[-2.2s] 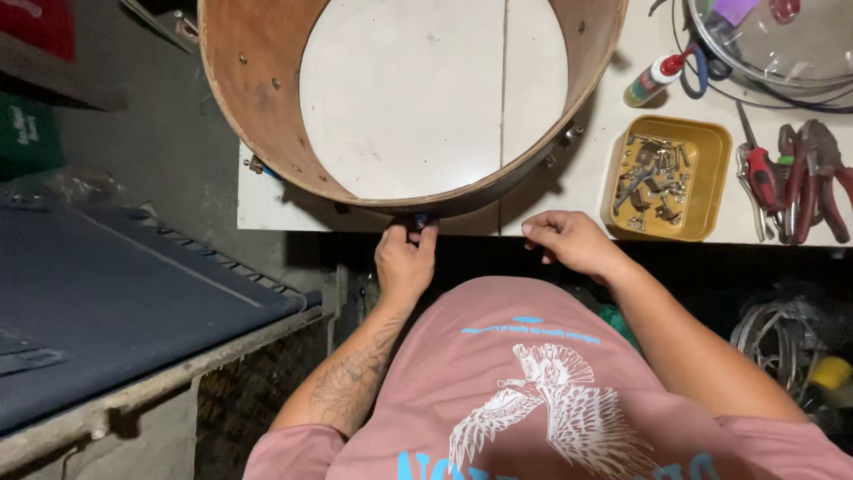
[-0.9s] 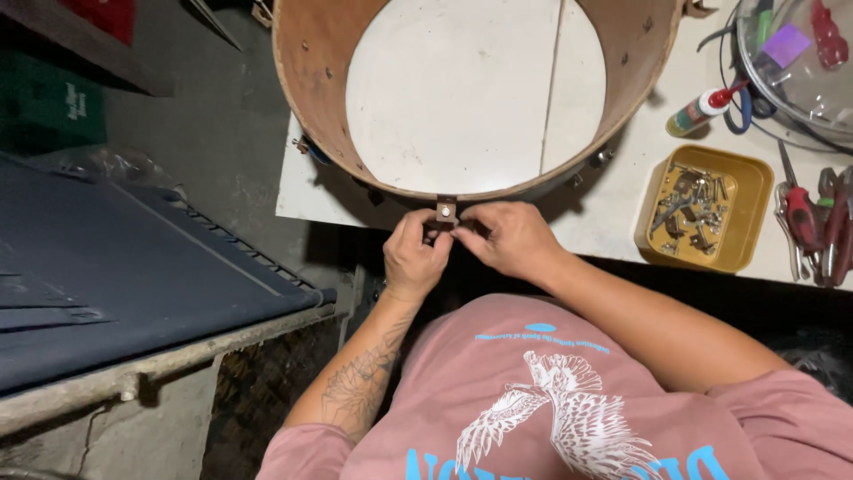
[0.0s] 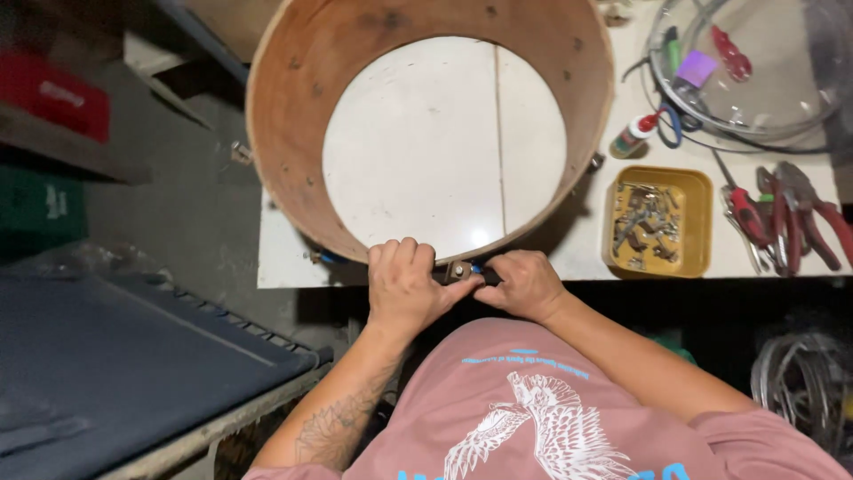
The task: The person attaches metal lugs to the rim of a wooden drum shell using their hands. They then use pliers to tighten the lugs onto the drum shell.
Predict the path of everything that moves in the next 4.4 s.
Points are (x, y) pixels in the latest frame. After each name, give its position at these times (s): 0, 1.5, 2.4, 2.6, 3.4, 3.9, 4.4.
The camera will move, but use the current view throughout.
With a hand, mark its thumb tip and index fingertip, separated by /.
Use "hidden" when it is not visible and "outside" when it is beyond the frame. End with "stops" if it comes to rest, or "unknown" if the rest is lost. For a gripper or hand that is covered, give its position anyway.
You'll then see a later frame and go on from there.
wooden drum shell: (431, 120) (426, 103) stops
left hand: (479, 276)/(425, 270) (528, 245)/(520, 229) (533, 237)/(518, 227) (527, 245)/(521, 226) (526, 245)/(534, 222) (529, 245)/(542, 225) (528, 240)/(515, 234)
right hand: (474, 282)/(491, 271) (516, 242)/(521, 241) (515, 243)/(525, 243) (519, 240)/(522, 241) (523, 238)/(525, 245) (516, 242)/(523, 240) (519, 238)/(523, 248)

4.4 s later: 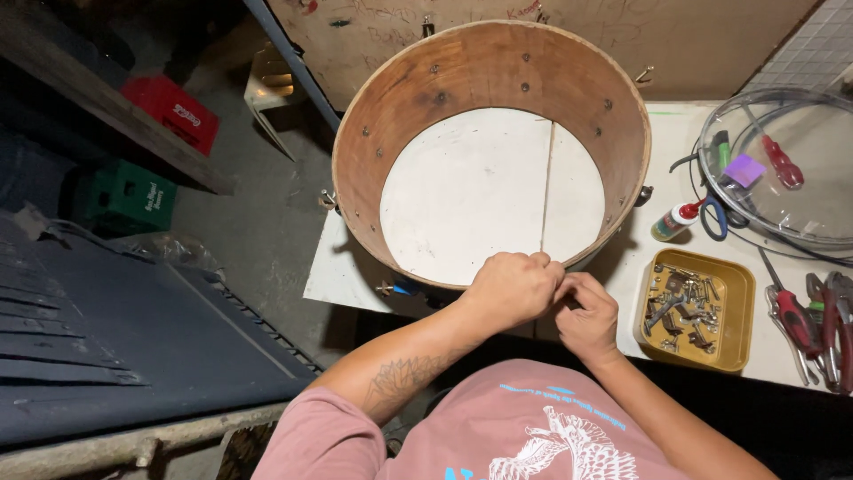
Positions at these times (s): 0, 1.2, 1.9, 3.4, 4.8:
right hand: (550, 288)/(553, 298) (557, 291)/(555, 287) (554, 288)/(557, 282) (558, 295)/(561, 299) (569, 295)/(571, 300)

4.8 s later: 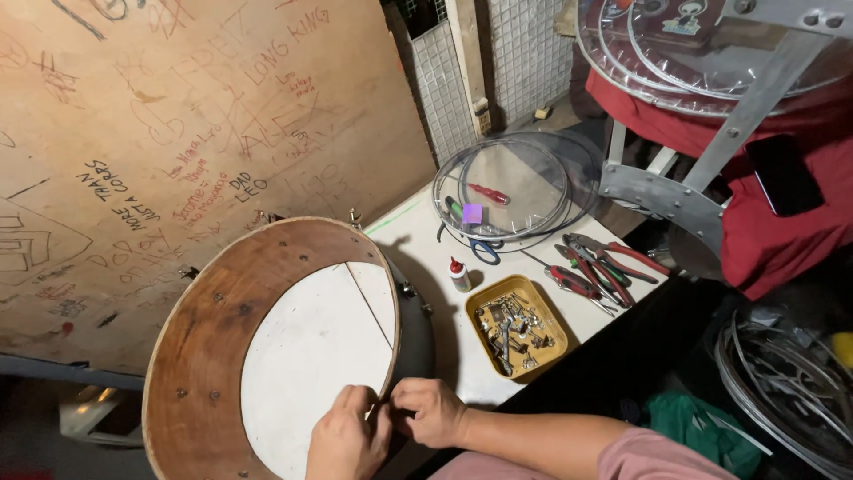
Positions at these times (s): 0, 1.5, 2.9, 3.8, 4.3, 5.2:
left hand: (385, 407)/(372, 411) (383, 403)/(368, 426) (388, 402)/(375, 390) (385, 422)/(380, 408) (378, 410)/(374, 398) (355, 419)/(354, 412)
right hand: (393, 413)/(399, 415) (382, 412)/(390, 414) (379, 423)/(392, 417) (380, 422)/(388, 412) (380, 419)/(387, 415) (510, 344)/(517, 341)

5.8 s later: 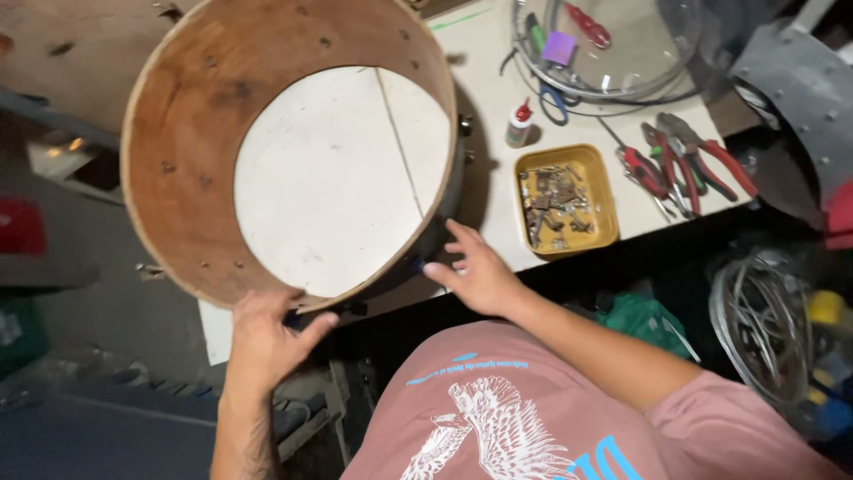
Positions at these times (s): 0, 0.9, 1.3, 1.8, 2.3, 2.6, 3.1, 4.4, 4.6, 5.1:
metal claw hook with tension rod: (314, 339) (314, 339) (314, 339) (353, 335) (373, 322) (349, 326) (349, 332) (325, 320) (299, 326) (315, 324)
left hand: (333, 319)/(302, 293) (393, 235)/(386, 238) (341, 320)/(335, 340) (375, 316)/(355, 308) (386, 305)/(366, 293) (388, 306)/(381, 294) (393, 302)/(387, 295) (376, 289)/(369, 280) (371, 299)/(366, 293) (382, 307)/(374, 298)
right hand: (429, 269)/(450, 226) (469, 140)/(479, 125) (441, 285)/(437, 273) (403, 317)/(402, 301) (392, 309)/(381, 296) (394, 298)/(387, 289) (399, 290)/(387, 257) (391, 272)/(382, 265) (394, 271)/(386, 255) (402, 289)/(390, 268)

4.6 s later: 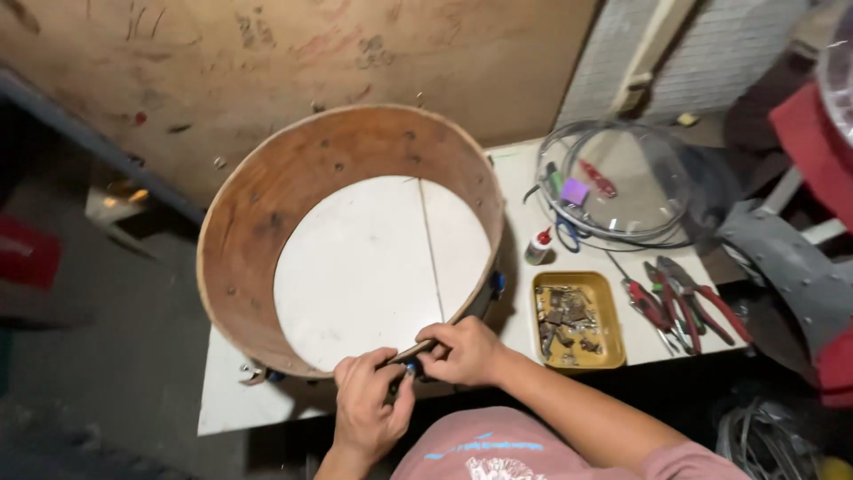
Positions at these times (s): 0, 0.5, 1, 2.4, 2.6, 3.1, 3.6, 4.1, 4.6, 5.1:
left hand: (408, 377)/(404, 370) (414, 388)/(408, 377) (416, 379)/(399, 378) (401, 362)/(385, 381) (406, 383)/(398, 383) (430, 378)/(428, 387) (437, 364)/(431, 369) (409, 369)/(397, 382) unknown
right hand: (424, 356)/(419, 339) (429, 374)/(423, 352) (434, 382)/(418, 373) (417, 384)/(415, 380) (424, 383)/(413, 375) (418, 388)/(419, 385) (420, 382)/(440, 388) (424, 384)/(416, 380) (422, 380)/(416, 378) (422, 382)/(419, 374)

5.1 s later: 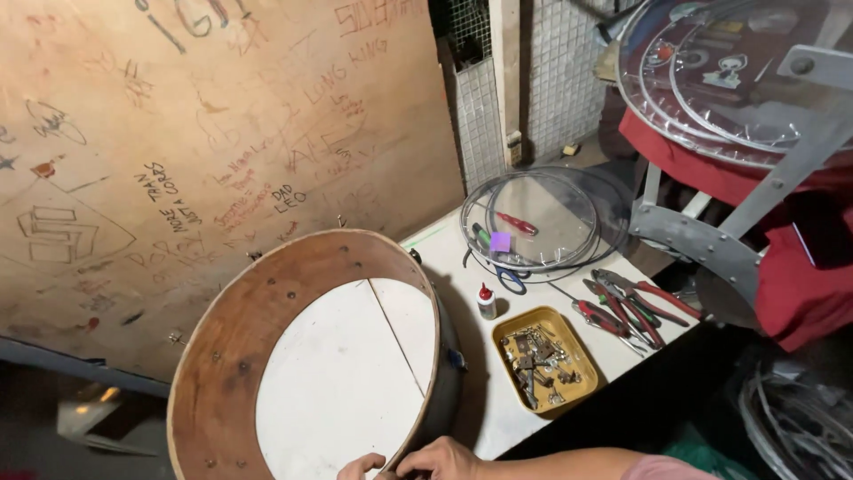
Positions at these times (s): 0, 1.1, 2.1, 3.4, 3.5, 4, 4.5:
left hand: (391, 477)/(385, 463) outside/(406, 474) (399, 474)/(394, 462) outside/(399, 474) outside/(398, 474) outside/(397, 473) outside/(400, 473)

